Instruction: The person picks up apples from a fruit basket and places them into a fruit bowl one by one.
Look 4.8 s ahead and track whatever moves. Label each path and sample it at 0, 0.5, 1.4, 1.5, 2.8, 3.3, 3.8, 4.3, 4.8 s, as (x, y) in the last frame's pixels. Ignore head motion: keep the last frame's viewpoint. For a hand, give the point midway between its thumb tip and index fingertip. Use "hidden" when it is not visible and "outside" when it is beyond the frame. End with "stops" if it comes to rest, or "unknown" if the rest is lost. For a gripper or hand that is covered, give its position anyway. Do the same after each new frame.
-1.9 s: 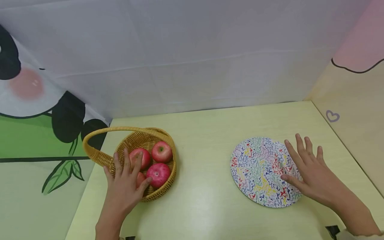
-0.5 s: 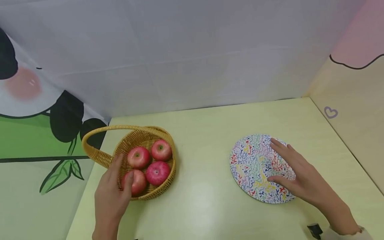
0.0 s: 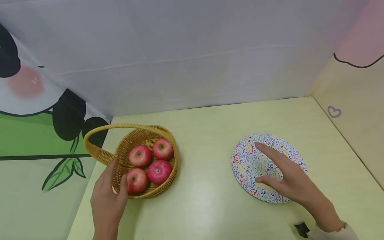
left hand: (116, 167) (110, 171) (110, 176) stops
right hand: (252, 164) (235, 163) (201, 164) (199, 164) (133, 154) (132, 154) (132, 153) (131, 153) (129, 154)

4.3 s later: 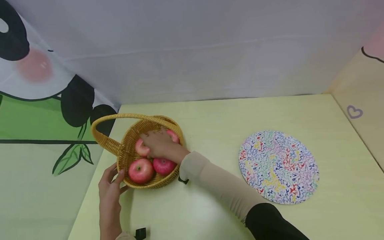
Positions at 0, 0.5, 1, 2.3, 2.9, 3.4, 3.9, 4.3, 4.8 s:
red apple: (143, 147) (142, 147) (142, 148) (143, 163) (179, 171) (209, 158) (237, 151) (273, 149) (290, 150)
right hand: (137, 144) (136, 145) (134, 144) (138, 163) (174, 172) (203, 160) (232, 152) (268, 152) (284, 152)

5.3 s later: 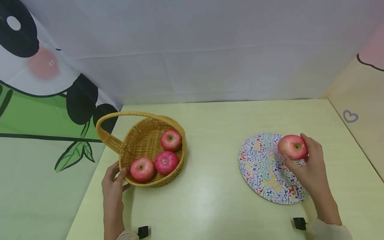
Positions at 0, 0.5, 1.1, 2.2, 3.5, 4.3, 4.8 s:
right hand: (285, 147) (282, 146) (282, 148) (282, 142) (248, 141) (217, 148) (191, 159)

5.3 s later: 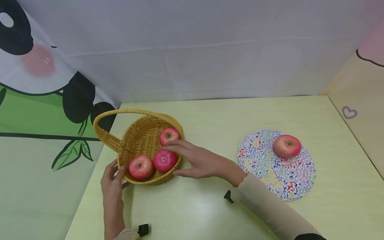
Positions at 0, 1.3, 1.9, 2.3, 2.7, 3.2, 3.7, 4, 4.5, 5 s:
right hand: (163, 161) (141, 166) (140, 169) (140, 166) (138, 165) (135, 166) (134, 168) (134, 168) (132, 162) (135, 160)

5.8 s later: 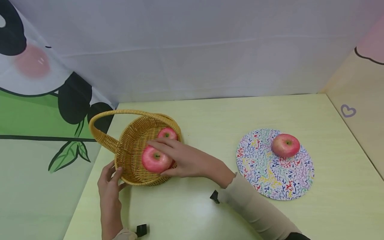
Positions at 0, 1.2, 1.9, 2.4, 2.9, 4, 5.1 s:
red apple: (157, 158) (191, 147) (218, 132) (243, 132) (252, 139) (253, 144) (254, 145)
right hand: (150, 159) (184, 148) (211, 133) (237, 132) (246, 138) (248, 142) (247, 135)

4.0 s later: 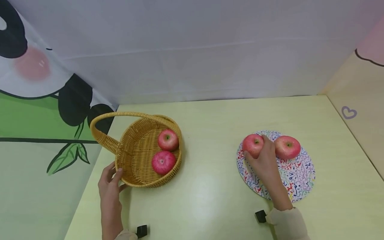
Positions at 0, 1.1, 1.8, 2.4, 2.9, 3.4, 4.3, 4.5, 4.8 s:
right hand: (249, 144) (248, 137) (209, 141) (180, 149) (175, 151) (161, 161) (151, 163) stops

